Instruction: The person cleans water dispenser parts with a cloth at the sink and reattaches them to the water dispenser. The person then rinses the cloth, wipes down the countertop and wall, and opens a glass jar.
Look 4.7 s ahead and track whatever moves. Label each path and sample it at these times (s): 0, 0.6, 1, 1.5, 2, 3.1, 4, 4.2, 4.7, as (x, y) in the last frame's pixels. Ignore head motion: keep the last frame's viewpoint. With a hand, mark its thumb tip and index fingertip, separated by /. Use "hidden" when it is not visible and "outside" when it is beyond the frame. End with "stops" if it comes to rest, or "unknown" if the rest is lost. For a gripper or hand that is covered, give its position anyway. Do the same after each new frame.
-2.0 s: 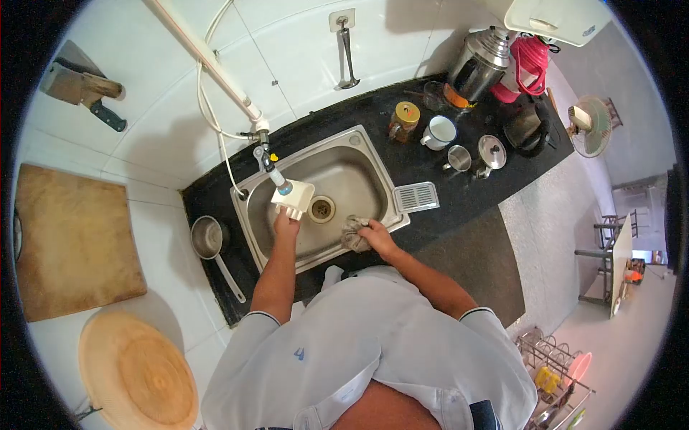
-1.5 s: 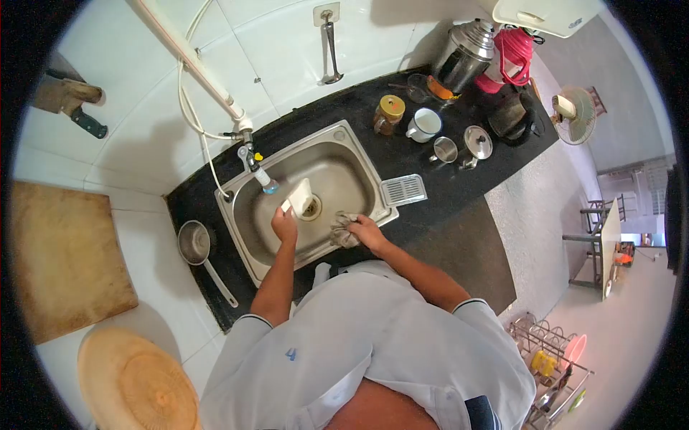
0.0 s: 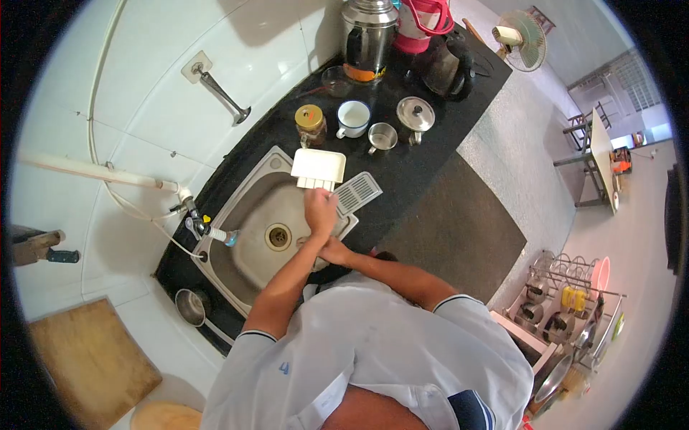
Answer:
gray slotted drip tray grille: (357, 192) (362, 205) (358, 208) (275, 225) (259, 242) (250, 234) (258, 240) (253, 233) (251, 235)
gray-brown cleaning cloth: (310, 243) (304, 243) (305, 244) (307, 254) (261, 246) (252, 249) (254, 242) (249, 250) (247, 251)
left hand: (338, 198)/(324, 191) (357, 224)/(354, 204) (356, 218)/(354, 208) (271, 237)/(273, 225) (249, 246)/(254, 238) (242, 244)/(248, 238) stops
right hand: (309, 249)/(305, 243) (309, 253)/(306, 239) (310, 252)/(310, 238) (308, 246)/(311, 244) (265, 247)/(262, 241) (252, 247)/(250, 242) (260, 246)/(255, 235) (255, 253)/(249, 245) (254, 255)/(249, 249)

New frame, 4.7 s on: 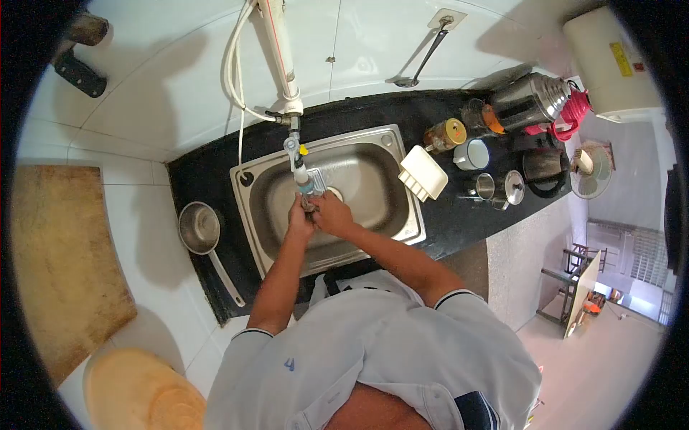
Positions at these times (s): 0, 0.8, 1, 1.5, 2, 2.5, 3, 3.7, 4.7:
gray slotted drip tray grille: (312, 187) (318, 197) (317, 183) (312, 197) (317, 192) (309, 195) (323, 205) (315, 204) (316, 218)
gray-brown cleaning cloth: (310, 204) (333, 188) (330, 198) (315, 214) (319, 187) (316, 175) (322, 184) (317, 199) (325, 208)
left hand: (299, 194)/(312, 192) (302, 202)/(311, 198) (304, 190)/(311, 187) (298, 192)/(316, 193) (303, 186)/(319, 186) (290, 183)/(308, 180) (306, 191)/(324, 191) (304, 193)/(320, 194) (293, 209)/(317, 206)
right hand: (317, 213)/(312, 203) (336, 185)/(337, 173) (323, 190)/(319, 182) (322, 218)/(318, 203) (323, 198)/(319, 187) (314, 181)/(317, 175) (326, 182)/(327, 175) (320, 205)/(319, 195) (329, 209)/(329, 196)

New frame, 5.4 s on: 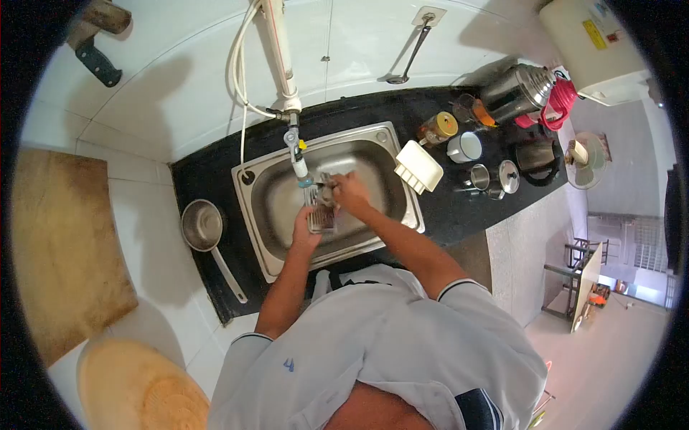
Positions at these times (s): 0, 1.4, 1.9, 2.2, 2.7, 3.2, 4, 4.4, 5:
gray slotted drip tray grille: (320, 210) (309, 195) (304, 159) (310, 156) (276, 165) (328, 215) (405, 209) (421, 209) (424, 185)
gray-brown cleaning cloth: (329, 189) (339, 212) (347, 214) (350, 216) (353, 210) (358, 201) hidden hidden (358, 209)
left hand: (314, 205)/(326, 200) (306, 192)/(314, 186) (300, 173)/(296, 164) (302, 168)/(295, 164) (278, 186)/(276, 179) (323, 223)/(326, 211) (377, 221)/(387, 205) (404, 225)/(413, 214) (408, 170)/(409, 176)
right hand: (336, 188)/(334, 177) (353, 214)/(348, 209) (355, 217)/(351, 212) (359, 219)/(354, 214) (369, 214)/(360, 211) (371, 198)/(365, 199) (417, 212)/(411, 216) (427, 208)/(423, 213) (442, 201)/(438, 204)

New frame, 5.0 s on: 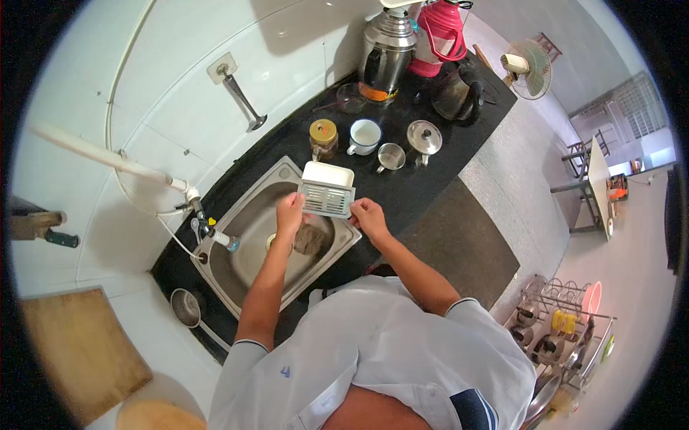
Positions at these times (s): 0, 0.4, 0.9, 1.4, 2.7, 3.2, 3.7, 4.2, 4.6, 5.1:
cream plastic drip tray: (328, 176) (328, 176) (328, 176) (329, 187) (324, 246) (315, 220) (305, 222) (313, 225) (310, 229) (311, 235)
gray slotted drip tray grille: (326, 200) (327, 180) (329, 179) (329, 182) (333, 236) (317, 210) (316, 220) (323, 227) (320, 231) (319, 240)
left hand: (303, 196)/(309, 199) (300, 176)/(295, 174) (306, 175)/(301, 173) (305, 182)/(301, 180) (299, 206)/(305, 215) (259, 217)/(295, 206) (298, 249)/(290, 224) (295, 251)/(294, 224) (293, 255)/(293, 229) (291, 263)/(291, 231)
right hand: (353, 204)/(352, 208) (349, 185)/(349, 190) (352, 184)/(354, 191) (352, 186)/(359, 188) (313, 212)/(314, 204) (334, 189)/(339, 188) (346, 191)/(345, 199) (354, 195)/(356, 203) (348, 203)/(352, 206) (346, 214)/(348, 206)

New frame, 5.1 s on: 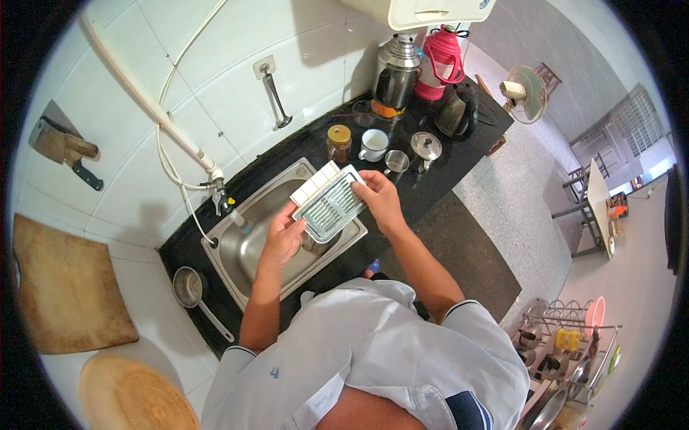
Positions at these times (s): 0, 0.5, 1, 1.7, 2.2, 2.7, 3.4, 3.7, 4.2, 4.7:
cream plastic drip tray: (325, 198) (329, 200) (344, 198) (372, 183) (462, 38) (447, 27) (444, 25) (441, 24) (446, 24) (488, 75)
gray slotted drip tray grille: (332, 205) (333, 207) (345, 207) (378, 187) (463, 44) (448, 31) (442, 20) (440, 19) (445, 19) (490, 80)
left hand: (305, 221)/(308, 198) (303, 211)/(306, 192) (327, 222)/(327, 208) (354, 202)/(355, 197) (373, 200)/(375, 195) (365, 217)/(366, 214) (366, 209)/(368, 206) (366, 207)/(367, 204) (371, 212)/(372, 209) (368, 220)/(369, 217)
right hand: (356, 185)/(358, 180) (364, 188)/(352, 191) (369, 207)/(363, 198) (392, 191)/(385, 184) (471, 53)/(465, 52) (456, 36)/(452, 39) (449, 22)/(443, 27) (447, 21)/(440, 24) (449, 19)/(439, 23) (499, 86)/(484, 80)

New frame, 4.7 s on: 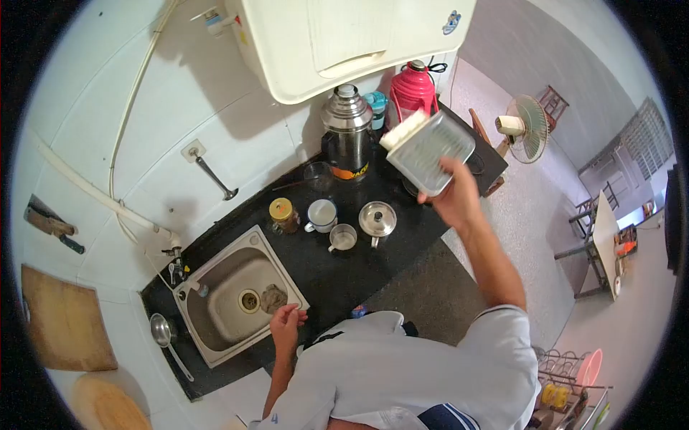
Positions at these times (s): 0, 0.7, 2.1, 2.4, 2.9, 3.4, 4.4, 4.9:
cream plastic drip tray: (425, 147) (388, 110) (363, 77) (341, 83) stops
gray slotted drip tray grille: (432, 153) (389, 116) (362, 69) stops
gray-brown cleaning cloth: (272, 298) (272, 298) (272, 298) (272, 298) (269, 303) (241, 310) (235, 310) (236, 291)
left hand: (293, 310)/(297, 306) (305, 306)/(309, 301) (308, 305)/(312, 300) (281, 323)/(284, 318) (217, 359)/(223, 357) (211, 345)/(219, 342) (200, 309)/(212, 303) (240, 300)/(237, 297)
right hand: (443, 161)/(427, 151) (397, 124)/(381, 121) (375, 63)/(356, 75) (314, 221)/(310, 223) (262, 302)/(257, 295) (230, 308)/(234, 307) (217, 289)/(213, 298) (211, 295)/(211, 290)

